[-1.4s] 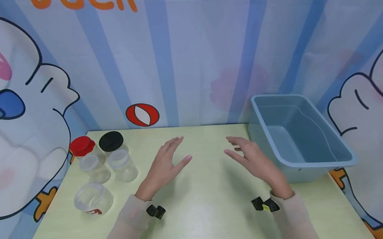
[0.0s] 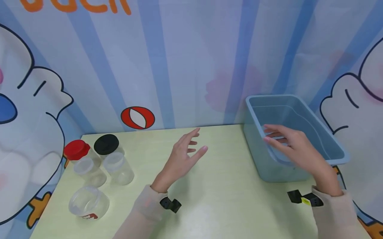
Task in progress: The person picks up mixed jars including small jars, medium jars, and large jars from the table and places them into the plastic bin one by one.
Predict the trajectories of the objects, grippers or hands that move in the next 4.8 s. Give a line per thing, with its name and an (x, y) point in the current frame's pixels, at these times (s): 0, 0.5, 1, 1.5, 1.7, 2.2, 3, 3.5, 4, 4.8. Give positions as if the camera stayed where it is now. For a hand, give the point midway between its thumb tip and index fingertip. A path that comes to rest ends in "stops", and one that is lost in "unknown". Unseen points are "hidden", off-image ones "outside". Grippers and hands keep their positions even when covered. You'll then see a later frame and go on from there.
left hand: (203, 136) (206, 135) (215, 135) (226, 134) (230, 134) (235, 134) (245, 134) (252, 134) (256, 133) (258, 137)
right hand: (259, 132) (271, 130) (278, 129) (291, 126) (297, 127) (310, 125) (319, 124) (324, 128) (321, 132) (320, 132)

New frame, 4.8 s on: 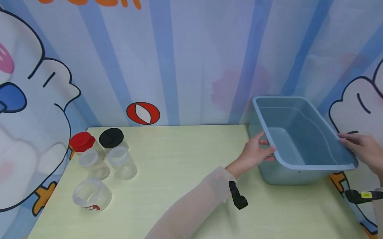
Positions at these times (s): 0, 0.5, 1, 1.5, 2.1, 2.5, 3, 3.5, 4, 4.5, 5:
blue plastic bin: (300, 140) (300, 140) (299, 140) (298, 140) (294, 141) (293, 142) (290, 143) (288, 144) (287, 145) (285, 145) (283, 145)
left hand: (264, 138) (264, 138) (263, 138) (262, 138) (259, 140) (257, 140) (254, 141) (251, 142) (249, 143) (246, 144) (245, 144)
right hand: (328, 135) (328, 135) (327, 136) (326, 136) (322, 136) (320, 137) (317, 139) (315, 140) (313, 140) (311, 141) (309, 142)

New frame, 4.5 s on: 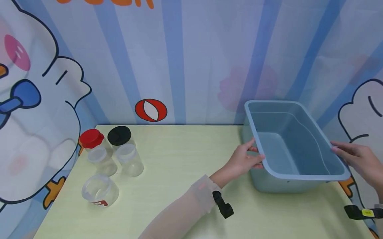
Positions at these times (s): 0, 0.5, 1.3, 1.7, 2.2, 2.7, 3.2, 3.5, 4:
blue plastic bin: (293, 146) (291, 146) (288, 146) (286, 146) (284, 147) (281, 147) (279, 147) stops
left hand: (254, 144) (252, 145) (249, 145) (247, 145) (245, 145) (243, 145) (241, 145) (240, 146) (237, 146)
right hand: (319, 143) (317, 144) (314, 143) (312, 143) (310, 143) (307, 143) (304, 143) stops

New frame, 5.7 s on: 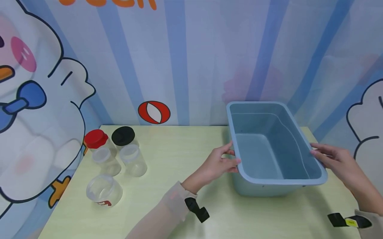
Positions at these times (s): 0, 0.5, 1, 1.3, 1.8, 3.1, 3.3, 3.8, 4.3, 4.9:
blue plastic bin: (272, 149) (269, 148) (266, 148) (264, 149) (262, 149) (253, 148) (251, 148) (248, 148) (246, 149) (242, 149)
left hand: (233, 148) (230, 148) (227, 148) (225, 148) (223, 149) (215, 149) (214, 149) (211, 149) (208, 149) (204, 149)
right hand: (300, 145) (298, 145) (294, 145) (292, 145) (291, 146) (282, 146) (281, 146) (277, 146) (274, 147) (270, 147)

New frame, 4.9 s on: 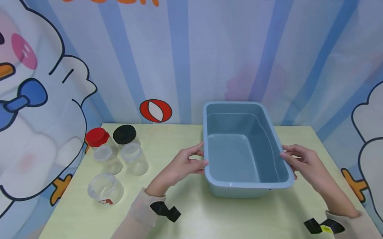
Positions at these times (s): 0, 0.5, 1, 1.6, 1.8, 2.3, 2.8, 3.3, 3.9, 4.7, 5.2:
blue plastic bin: (244, 149) (241, 149) (236, 149) (231, 149) (230, 149) (226, 149) (222, 149) (217, 150) (212, 151) (207, 152) (204, 152)
left hand: (206, 149) (203, 149) (198, 149) (194, 149) (192, 149) (190, 149) (186, 149) (181, 151) (175, 151) (170, 152) (168, 152)
right hand: (273, 147) (271, 147) (266, 147) (261, 148) (259, 148) (257, 148) (253, 149) (248, 150) (243, 151) (238, 153) (236, 153)

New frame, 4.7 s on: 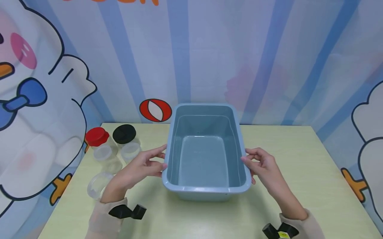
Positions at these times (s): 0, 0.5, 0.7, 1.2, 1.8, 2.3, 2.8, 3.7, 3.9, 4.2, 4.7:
blue plastic bin: (206, 151) (204, 152) (202, 152) (201, 152) (197, 153) (195, 153) stops
left hand: (169, 151) (168, 151) (167, 152) (164, 152) (161, 152) (159, 153) (158, 153) (156, 153) (156, 154) (153, 153) (149, 148)
right hand: (238, 153) (236, 153) (235, 153) (233, 153) (230, 153) (228, 153) stops

